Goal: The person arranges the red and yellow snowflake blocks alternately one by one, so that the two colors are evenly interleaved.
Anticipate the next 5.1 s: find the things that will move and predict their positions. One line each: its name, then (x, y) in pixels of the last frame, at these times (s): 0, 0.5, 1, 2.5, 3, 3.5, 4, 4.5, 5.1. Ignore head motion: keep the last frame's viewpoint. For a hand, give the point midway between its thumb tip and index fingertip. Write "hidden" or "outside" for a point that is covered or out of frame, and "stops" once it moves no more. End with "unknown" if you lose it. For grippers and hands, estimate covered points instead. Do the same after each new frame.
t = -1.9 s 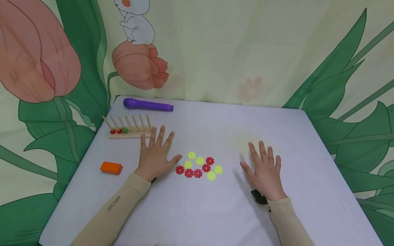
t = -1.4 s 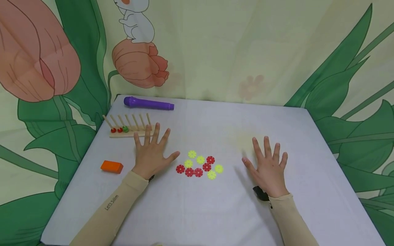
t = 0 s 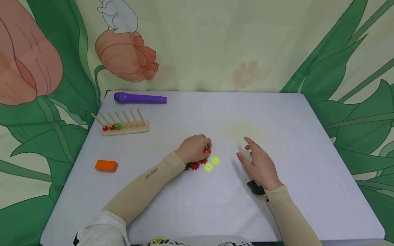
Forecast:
red snowflake block: (207, 150) (201, 144) (186, 136) (170, 131) (170, 131) (171, 132) (172, 131) stops
yellow snowflake block: (188, 149) (188, 149) (188, 149) (188, 146) (184, 137) (179, 132) stops
left hand: (211, 152) (205, 146) (190, 138) (173, 133) (174, 132) (175, 130) (181, 131) stops
right hand: (243, 147) (229, 153) (217, 152) (188, 147) (184, 139) (180, 133) (182, 130) (195, 150) (209, 157)

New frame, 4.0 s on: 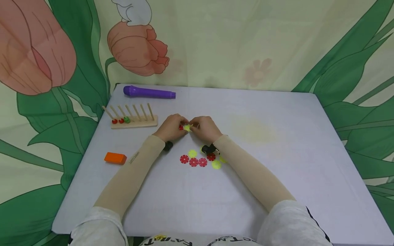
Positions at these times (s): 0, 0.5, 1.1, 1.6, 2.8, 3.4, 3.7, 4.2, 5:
red snowflake block: (211, 156) (211, 156) (216, 152) (209, 139) (195, 129) stops
yellow snowflake block: (204, 150) (204, 150) (204, 150) (204, 150) (204, 150) (206, 149) (210, 150) (209, 136) (205, 129)
left hand: (190, 128) (191, 128) (191, 129) (191, 129) (193, 130) (200, 130) stops
right hand: (191, 127) (203, 147) (217, 155) (211, 142) (198, 129) (205, 152) (210, 152) (210, 138) (206, 131)

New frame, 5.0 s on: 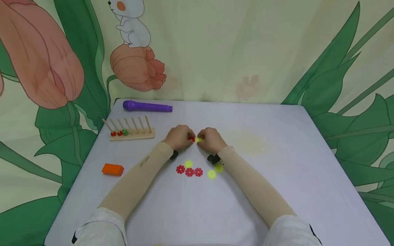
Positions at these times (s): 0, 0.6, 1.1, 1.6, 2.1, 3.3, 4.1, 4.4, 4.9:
red snowflake block: (198, 172) (198, 172) (202, 169) (208, 155) (205, 141) stops
yellow snowflake block: (212, 174) (212, 174) (212, 174) (212, 174) (212, 174) (211, 174) (216, 163) (213, 153) (212, 142)
left hand: (196, 141) (203, 140) (203, 140) (203, 140) (202, 140) (208, 139) stops
right hand: (200, 141) (201, 163) (203, 172) (209, 157) (207, 141) (210, 169) (217, 164) (214, 154) (213, 143)

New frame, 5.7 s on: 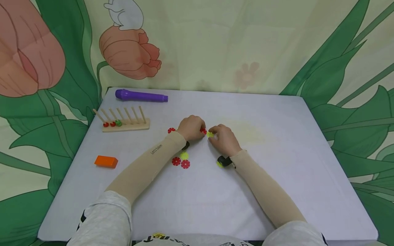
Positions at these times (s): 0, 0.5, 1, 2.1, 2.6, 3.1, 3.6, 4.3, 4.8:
red snowflake block: (185, 164) (185, 164) (186, 164) (216, 141) (217, 133) stops
left hand: (206, 132) (214, 132) (215, 133) (214, 133) (214, 132) (213, 132) (214, 132) (219, 132) (220, 132)
right hand: (210, 136) (192, 163) (186, 167) (217, 143) (218, 134) (216, 134) (193, 159) (185, 162) (188, 160)

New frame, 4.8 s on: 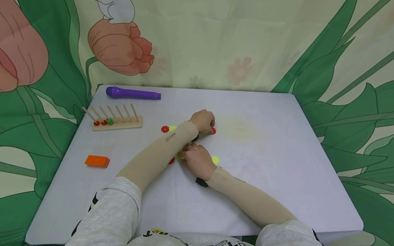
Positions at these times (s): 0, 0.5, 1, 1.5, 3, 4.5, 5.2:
yellow snowflake block: (181, 158) (191, 157) (207, 147) (220, 135) (220, 131) stops
red snowflake block: (171, 161) (171, 161) (171, 161) (171, 161) (171, 161) (194, 157) (209, 152)
right hand: (183, 159) (193, 159) (209, 149) (221, 135) (188, 160) (195, 159) (210, 155)

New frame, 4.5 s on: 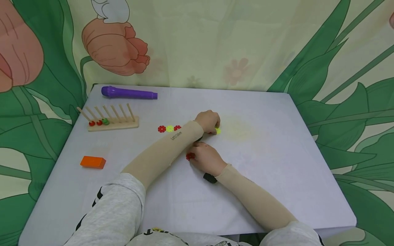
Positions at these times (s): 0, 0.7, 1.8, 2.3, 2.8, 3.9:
red snowflake block: (190, 156) (205, 152) (225, 131) stops
yellow snowflake block: (212, 160) (212, 160) (212, 160) (212, 160) (213, 160) (234, 138)
left hand: (219, 130) (218, 130) (219, 131) (223, 131) (228, 132) (229, 131)
right hand: (191, 159) (207, 154) (226, 132) (229, 137) (211, 162) (235, 139)

